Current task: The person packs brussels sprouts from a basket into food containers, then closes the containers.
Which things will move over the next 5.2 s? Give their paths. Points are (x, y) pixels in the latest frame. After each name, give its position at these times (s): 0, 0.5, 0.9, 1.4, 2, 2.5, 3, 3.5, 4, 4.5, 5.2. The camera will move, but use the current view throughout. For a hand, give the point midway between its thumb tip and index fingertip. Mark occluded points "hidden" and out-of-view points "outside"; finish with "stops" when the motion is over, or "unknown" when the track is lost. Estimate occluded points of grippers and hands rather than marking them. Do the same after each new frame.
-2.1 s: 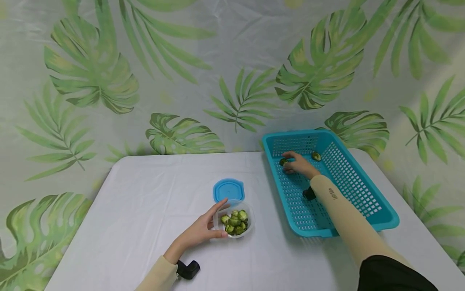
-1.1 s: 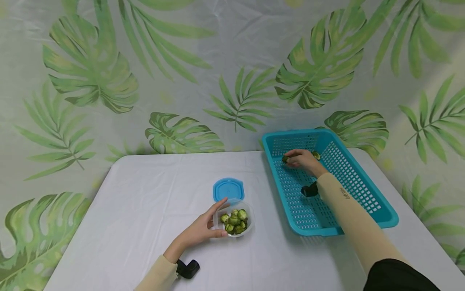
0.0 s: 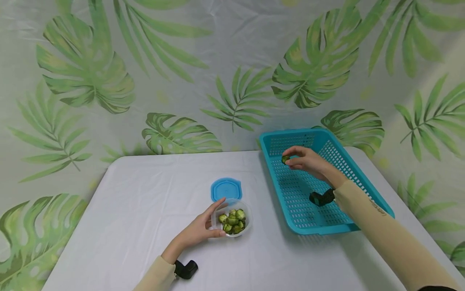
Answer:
dark green brussels sprout: (286, 160) (271, 171) (259, 184) (244, 193) (235, 201) (232, 207) (229, 208) (224, 211) stops
right hand: (287, 158) (273, 171) (260, 182) (246, 190) (237, 198) (236, 203) (238, 203) (240, 198) (250, 182) (276, 161) (296, 150)

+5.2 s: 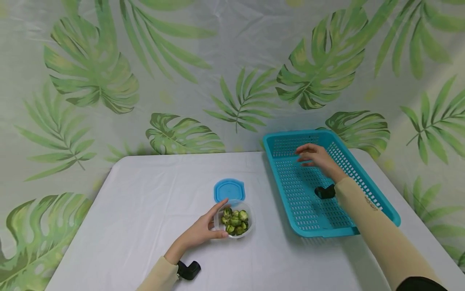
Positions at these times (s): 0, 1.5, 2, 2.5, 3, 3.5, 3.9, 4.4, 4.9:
light green brussels sprout: hidden (315, 157) (312, 160) (307, 160) (305, 154) (301, 156) (294, 161) (287, 164) (273, 175)
right hand: (300, 151) (318, 153) (315, 157) (308, 157) (306, 151) (302, 152) (295, 157) (288, 160) (273, 169)

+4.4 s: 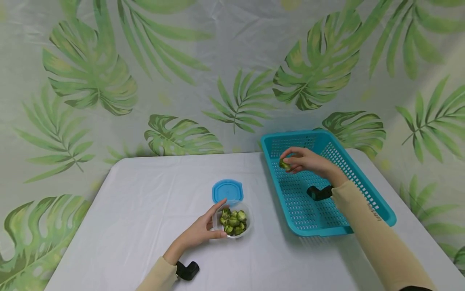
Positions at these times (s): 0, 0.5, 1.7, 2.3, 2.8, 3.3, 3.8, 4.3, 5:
light green brussels sprout: (284, 164) (271, 175) (237, 211) (228, 220) (223, 225) stops
right hand: (285, 160) (271, 170) (240, 207) (233, 215) (236, 209) (243, 195) (245, 189) (246, 189) (246, 184)

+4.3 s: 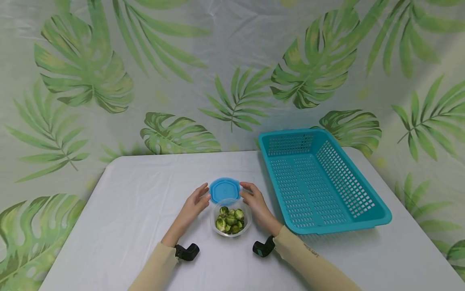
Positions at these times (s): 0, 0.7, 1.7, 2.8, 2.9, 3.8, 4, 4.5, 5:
blue plastic lid: (225, 190) (226, 184) (228, 198) (231, 215) stops
left hand: (213, 188) (214, 180) (217, 193) (222, 214) (222, 213) (223, 211) (223, 211) (223, 211) (227, 214)
right hand: (243, 187) (244, 182) (246, 191) (246, 204) (246, 204) (243, 204) (244, 205) (243, 205) (242, 211)

